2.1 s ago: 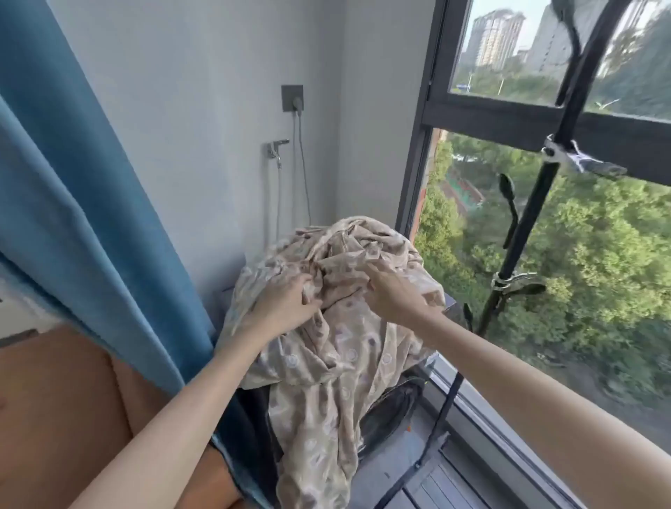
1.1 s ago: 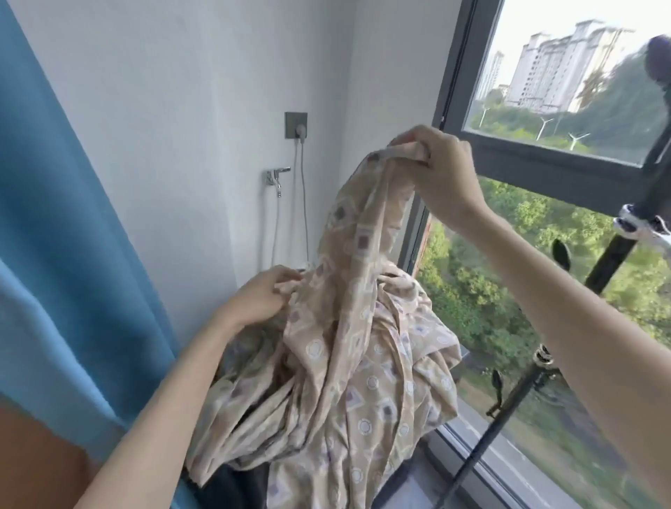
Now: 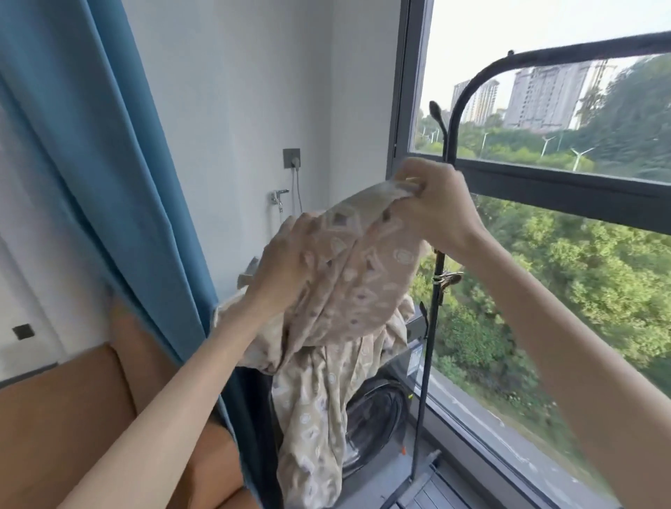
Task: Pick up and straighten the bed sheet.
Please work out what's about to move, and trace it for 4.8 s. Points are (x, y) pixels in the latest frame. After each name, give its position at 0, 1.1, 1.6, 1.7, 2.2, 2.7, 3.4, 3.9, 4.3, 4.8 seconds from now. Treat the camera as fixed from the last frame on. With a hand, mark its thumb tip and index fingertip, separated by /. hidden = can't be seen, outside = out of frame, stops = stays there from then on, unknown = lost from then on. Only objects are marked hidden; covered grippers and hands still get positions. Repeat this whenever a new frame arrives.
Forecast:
beige patterned bed sheet: (330, 315) (272, 372) (287, 369) (288, 361) (259, 346) (281, 376) (244, 365) (300, 301) (335, 312) (311, 317)
left hand: (316, 243)/(324, 214) (263, 263)/(283, 265) (252, 271)/(262, 265) (241, 260)/(255, 259) (210, 237)/(193, 252) (317, 242)/(301, 252) (216, 251)/(233, 234) (202, 216)/(211, 186) (342, 255)/(311, 249) (274, 236)/(289, 233)
right hand: (400, 203)/(390, 196) (274, 381)/(285, 378) (315, 307)/(323, 279) (313, 354)/(321, 306) (384, 175)/(361, 171) (328, 148)/(288, 149) (270, 306)/(279, 304) (374, 199)/(370, 190) (339, 223)/(340, 225) (318, 293)/(304, 289)

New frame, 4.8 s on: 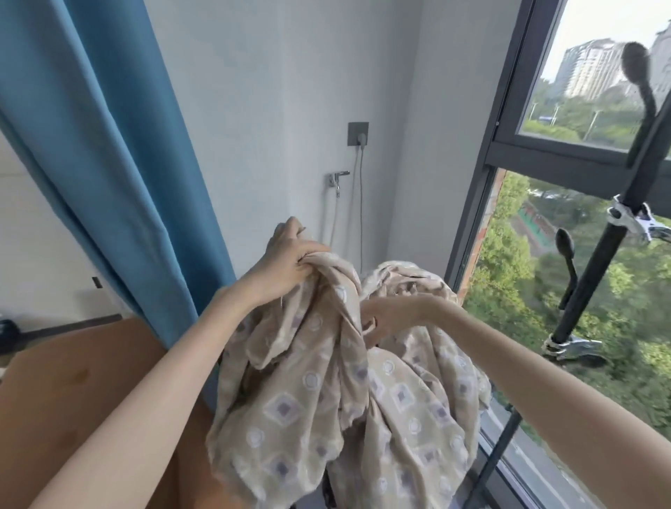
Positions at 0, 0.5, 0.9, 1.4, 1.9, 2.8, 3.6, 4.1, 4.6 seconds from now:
beige patterned bed sheet: (346, 383) (340, 374) (376, 239) (355, 304) (356, 326) (358, 326) (367, 351) (360, 315) (375, 304)
left hand: (310, 258)/(331, 255) (303, 240)/(324, 229) (284, 91)/(296, 81) (274, 154)/(284, 153) (264, 167)/(288, 166) (332, 201)/(330, 171) (327, 203)/(346, 194) (262, 175)/(273, 163) (345, 197)/(322, 126)
right hand: (361, 346)/(344, 332) (357, 324)/(360, 337) (451, 45)/(443, 65) (412, 184)/(398, 188) (360, 255)/(355, 260) (423, 187)/(414, 177) (377, 295)/(398, 293) (388, 217)/(428, 200) (450, 132)/(437, 115)

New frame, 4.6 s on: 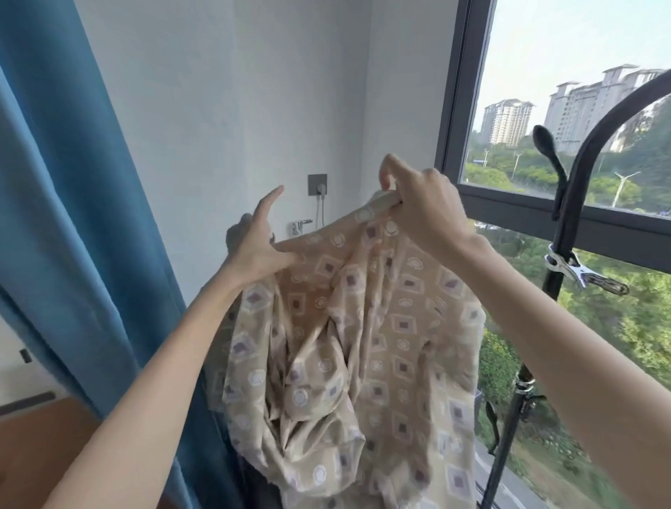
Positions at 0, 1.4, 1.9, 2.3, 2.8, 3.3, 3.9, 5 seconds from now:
beige patterned bed sheet: (351, 362) (331, 390) (330, 392) (346, 371) (330, 399) (350, 408) (332, 404) (347, 397)
left hand: (313, 256)/(286, 189) (272, 230)/(289, 225) (267, 230)/(284, 224) (277, 262)/(269, 223) (280, 166)/(274, 139) (344, 256)/(353, 261) (260, 240)/(276, 233) (312, 237)/(332, 232)
right hand: (405, 193)/(392, 180) (353, 327)/(356, 312) (359, 325)/(372, 326) (399, 202)/(399, 194) (407, 263)/(392, 257) (408, 265)/(406, 252) (411, 335)/(407, 333) (371, 295)/(384, 286)

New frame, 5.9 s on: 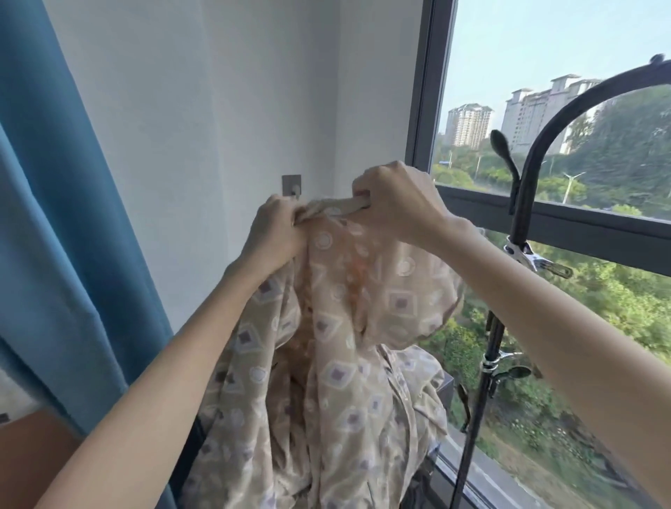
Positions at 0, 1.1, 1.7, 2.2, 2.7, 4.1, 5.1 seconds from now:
beige patterned bed sheet: (325, 362) (301, 419) outside outside outside outside outside
left hand: (307, 221)/(310, 238) (308, 229)/(322, 223) (299, 290)/(297, 259) (321, 359)/(322, 304) (154, 475)/(124, 297) outside outside
right hand: (339, 200)/(369, 209) (288, 348)/(299, 298) (458, 312)/(464, 299) (443, 462)/(416, 357) (340, 377)/(330, 375) outside outside

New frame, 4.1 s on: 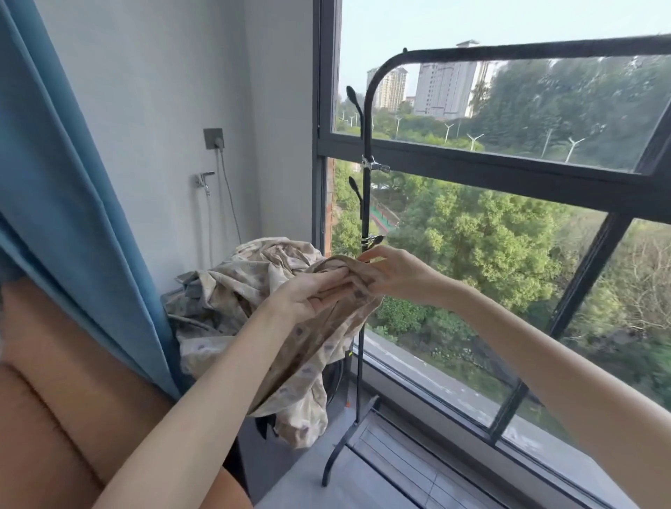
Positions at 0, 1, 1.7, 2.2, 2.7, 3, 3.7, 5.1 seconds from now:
beige patterned bed sheet: (278, 325) (300, 327) (326, 317) (295, 314) (286, 312) (297, 314) (316, 321) (320, 320)
left hand: (346, 276)/(353, 273) (353, 317)/(357, 299) (309, 316)/(303, 309) (362, 301)/(362, 300) (354, 288)/(352, 282) (341, 272)/(343, 269) (351, 242)/(349, 239) (298, 272)/(305, 279)
right hand: (363, 290)/(357, 264) (418, 267)/(406, 271) (462, 241)/(449, 245) (421, 221)/(405, 225) (410, 226)/(394, 233) (428, 235)/(414, 242) (358, 248)/(364, 247) (412, 245)/(408, 246)

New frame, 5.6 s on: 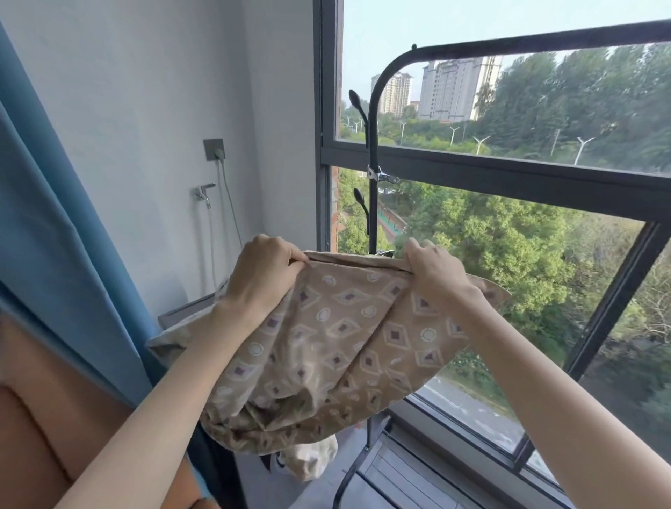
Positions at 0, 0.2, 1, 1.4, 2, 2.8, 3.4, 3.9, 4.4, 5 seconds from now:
beige patterned bed sheet: (320, 352) (312, 358) (302, 344) (309, 339) (319, 357) (320, 356) (327, 372) (322, 378) (321, 377) (319, 369)
left hand: (302, 257)/(309, 255) (332, 241)/(338, 249) (270, 309)/(274, 297) (218, 294)/(225, 283) (352, 338)/(374, 325) (298, 310)/(281, 297) (324, 330)/(322, 262) (360, 290)/(343, 276) (320, 300)/(318, 301) (272, 270)/(282, 264)
right hand: (414, 272)/(408, 261) (337, 256)/(344, 250) (400, 213)/(380, 198) (431, 210)/(419, 200) (430, 251)/(418, 237) (426, 238)/(411, 230) (374, 270)/(371, 251) (364, 265)/(363, 246) (361, 265)/(360, 242) (350, 287)/(330, 278)

